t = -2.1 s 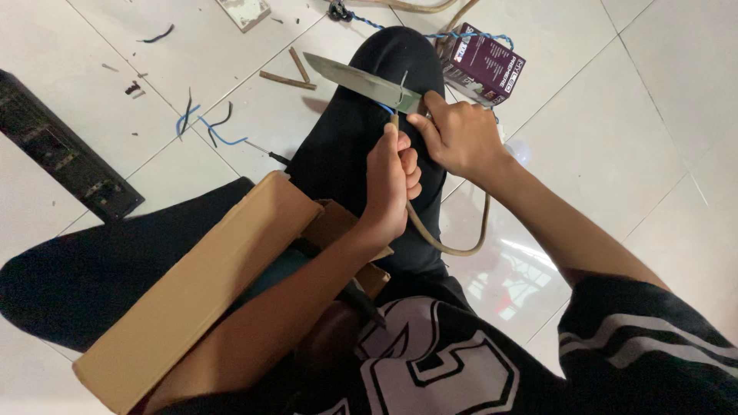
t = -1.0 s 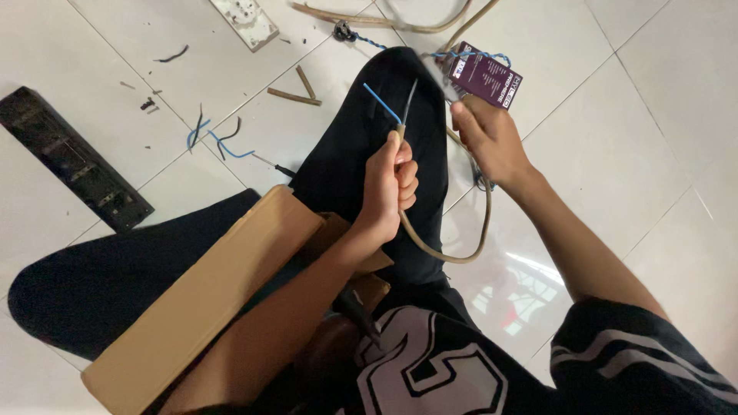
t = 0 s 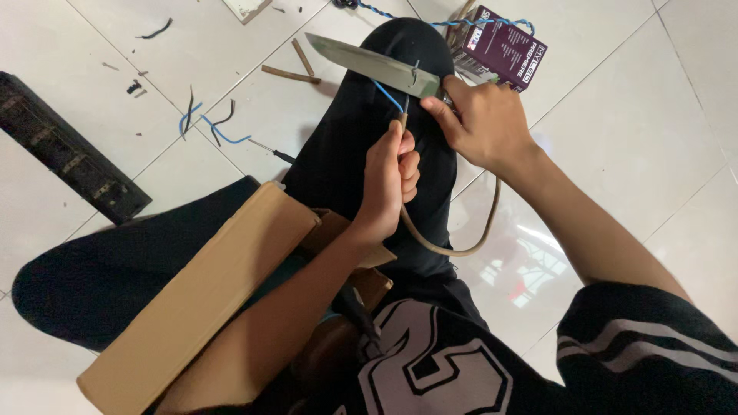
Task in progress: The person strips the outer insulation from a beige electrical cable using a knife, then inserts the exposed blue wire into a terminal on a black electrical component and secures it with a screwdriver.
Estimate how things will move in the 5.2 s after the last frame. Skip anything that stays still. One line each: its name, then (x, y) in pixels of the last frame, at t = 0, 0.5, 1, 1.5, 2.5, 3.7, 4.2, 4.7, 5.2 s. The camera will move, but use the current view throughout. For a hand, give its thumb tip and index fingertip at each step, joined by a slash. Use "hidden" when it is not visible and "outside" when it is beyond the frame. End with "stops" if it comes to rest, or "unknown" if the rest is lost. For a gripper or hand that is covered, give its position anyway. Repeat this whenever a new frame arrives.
steel kitchen knife: (404, 77) (403, 75) (429, 67) (404, 80) (398, 76) (507, 18) (523, 21) (512, 40) (416, 99)
beige electrical cable: (422, 241) (425, 242) (422, 243) (421, 246) (422, 245) (427, 241) (422, 242) (415, 252) (436, 257)
left hand: (394, 121)/(400, 154) (401, 125)/(407, 156) (395, 123)/(397, 159) (396, 125)/(402, 157) (397, 122)/(399, 155) (405, 136)/(404, 174) (397, 118)/(400, 104) (394, 110)/(404, 138) (385, 120)/(398, 146)
right hand: (424, 102)/(455, 108) (425, 99)/(453, 103) (454, 96)/(467, 117) (430, 104)/(457, 112) (422, 101)/(452, 111) (458, 57)/(485, 57) (461, 51)/(495, 51) (500, 49)/(479, 71) (437, 127)/(456, 119)

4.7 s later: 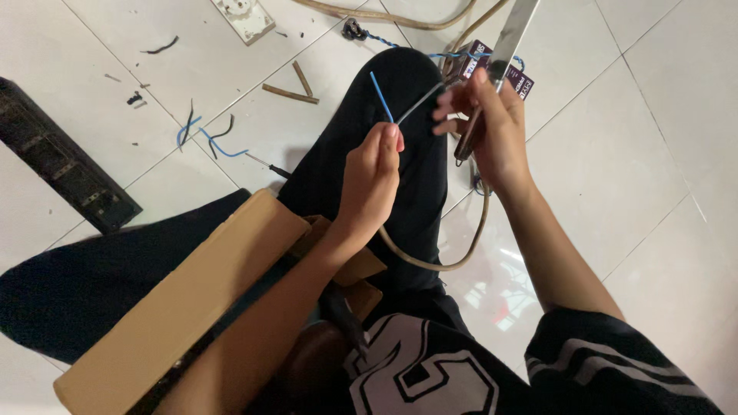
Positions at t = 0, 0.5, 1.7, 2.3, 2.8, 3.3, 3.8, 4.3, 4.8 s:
steel kitchen knife: (498, 67) (411, 117) (435, 81) (400, 126) (397, 117) (394, 117) (393, 108) (407, 91) (503, 48)
beige electrical cable: (408, 259) (428, 265) (440, 251) (438, 253) (444, 245) (445, 248) (447, 246) (442, 247) (427, 251)
left hand: (391, 126)/(399, 152) (381, 135)/(393, 159) (391, 135)/(405, 152) (395, 139)/(405, 157) (391, 135)/(398, 151) (395, 138)/(397, 151) (393, 135)/(399, 153) (388, 135)/(397, 156) (404, 136)/(409, 168)
right hand: (488, 74)/(469, 93) (429, 143)/(447, 136) (462, 111)/(456, 147) (418, 146)/(435, 139) (421, 136)/(437, 140) (416, 138)/(436, 138) (413, 129)/(437, 135) (426, 112)/(448, 129) (459, 81)/(483, 90)

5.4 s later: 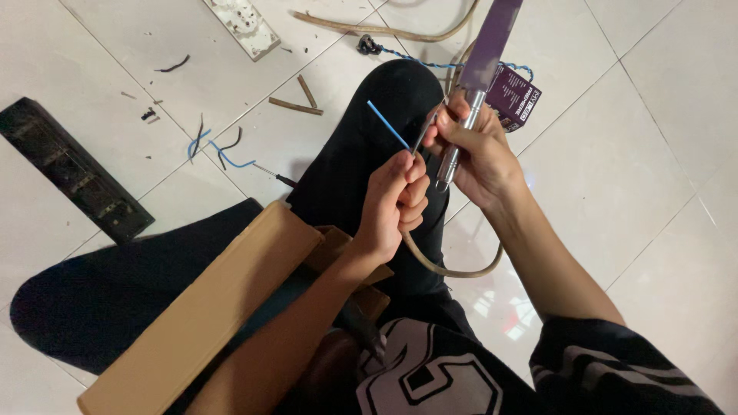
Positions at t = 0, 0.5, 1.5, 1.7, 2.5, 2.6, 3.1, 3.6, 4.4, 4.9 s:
steel kitchen knife: (477, 83) (472, 87) (476, 66) (470, 67) (501, 64) (478, 82) (406, 118) (485, 72) (498, 64) (477, 68)
beige electrical cable: (431, 266) (431, 265) (420, 269) (418, 268) (416, 271) (410, 276) (413, 266) (417, 270) (416, 275) (419, 280)
left hand: (400, 154)/(411, 184) (398, 154)/(409, 183) (382, 153)/(393, 183) (381, 155)/(395, 184) (384, 142)/(396, 170) (387, 142)/(397, 172) (384, 139)/(399, 160) (402, 155)/(418, 175) (407, 159)/(408, 170) (396, 154)/(404, 184)
right hand: (440, 113)/(461, 118) (427, 130)/(455, 127) (425, 106)/(452, 112) (423, 112)/(450, 114) (483, 93)/(466, 124) (482, 106)/(466, 141) (426, 142)/(432, 157) (434, 116)/(463, 104) (430, 106)/(473, 101) (470, 87)/(456, 117)

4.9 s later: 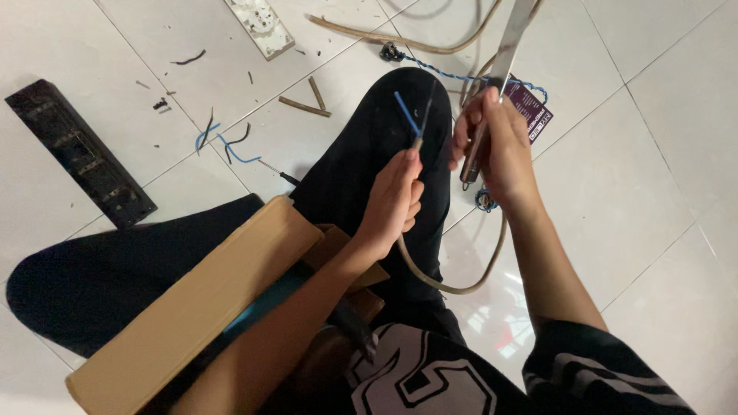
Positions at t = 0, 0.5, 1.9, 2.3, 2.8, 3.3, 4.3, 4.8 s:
steel kitchen knife: (502, 71) (413, 122) (404, 120) (404, 121) (403, 120) (405, 121) (426, 96) (505, 84)
left hand: (412, 150)/(417, 181) (400, 153)/(412, 175) (407, 151)/(416, 177) (406, 154)/(413, 183) (404, 152)/(412, 180) (401, 142)/(403, 175) (427, 167)/(428, 187) (417, 167)/(419, 200)
right hand: (493, 90)/(476, 119) (432, 152)/(451, 150) (426, 145)/(447, 151) (424, 145)/(447, 148) (423, 145)/(446, 148) (425, 145)/(446, 145) (438, 122)/(458, 126) (477, 114)/(491, 123)

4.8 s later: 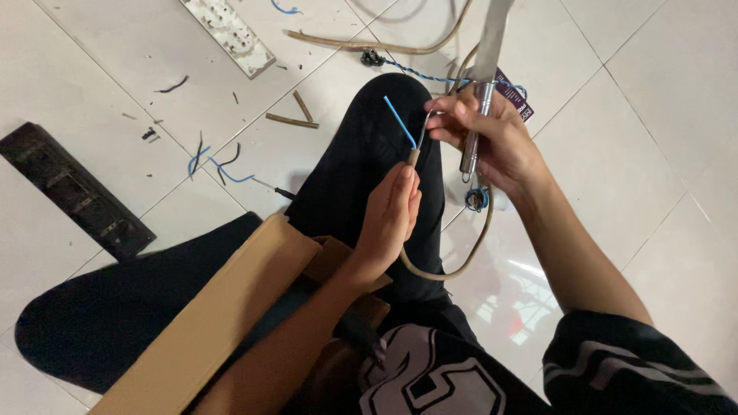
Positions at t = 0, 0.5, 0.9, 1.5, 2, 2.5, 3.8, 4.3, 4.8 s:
steel kitchen knife: (485, 75) (484, 73) (488, 75) (443, 166) (525, 172) (498, 221) (389, 126) stops
beige electrical cable: (420, 272) (422, 267) (424, 263) (412, 238) (427, 173) (437, 220) (430, 263) stops
left hand: (407, 164)/(413, 197) (422, 170)/(423, 203) (408, 158)/(404, 158) (374, 124)/(390, 146) (367, 114)/(391, 124) (410, 135)/(427, 161) (398, 145)/(406, 180) (402, 145)/(411, 176) (403, 147)/(413, 177)
right hand: (462, 107)/(476, 114) (456, 99)/(474, 104) (481, 88)/(464, 113) (435, 205)/(438, 203) (458, 208)/(477, 223) (439, 247)/(451, 258) (414, 144)/(439, 137) (416, 137)/(440, 131) (416, 137)/(439, 126)

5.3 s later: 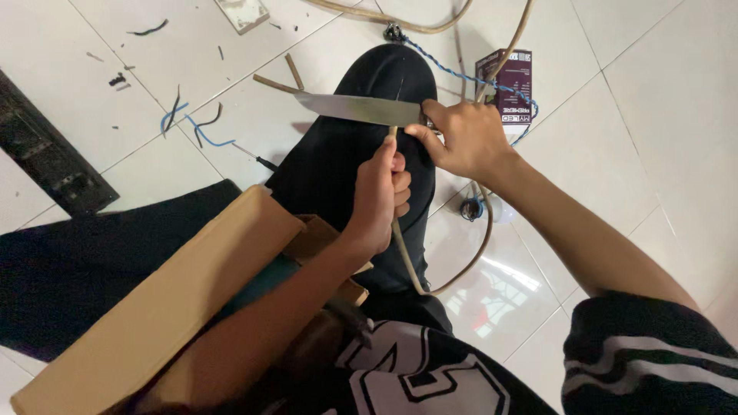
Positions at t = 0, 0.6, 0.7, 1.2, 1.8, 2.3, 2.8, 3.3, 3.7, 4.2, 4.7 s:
steel kitchen knife: (383, 111) outside (478, 39) (472, 33) (460, 59) (428, 211) (421, 138) (408, 124) (404, 121) stops
beige electrical cable: (406, 256) (402, 255) (401, 261) (397, 270) (398, 252) (382, 234) (375, 276) stops
left hand: (391, 138)/(396, 170) (387, 143)/(387, 184) (391, 144)/(389, 184) (405, 149)/(393, 192) (376, 124)/(380, 165) (426, 145)/(415, 174) (413, 174)/(395, 186) (408, 161)/(385, 181) (412, 162)/(386, 177) (413, 157)/(390, 173) (412, 151)/(391, 171)
right hand: (411, 126)/(435, 116) (515, 27)/(520, 62) (445, 87)/(465, 100) (428, 83)/(460, 83) (432, 92)/(434, 101) (398, 232)/(403, 242) (445, 164)/(465, 158) (433, 144)/(450, 136) (431, 142)/(448, 133) (433, 141)/(448, 132) (428, 136)/(444, 124)

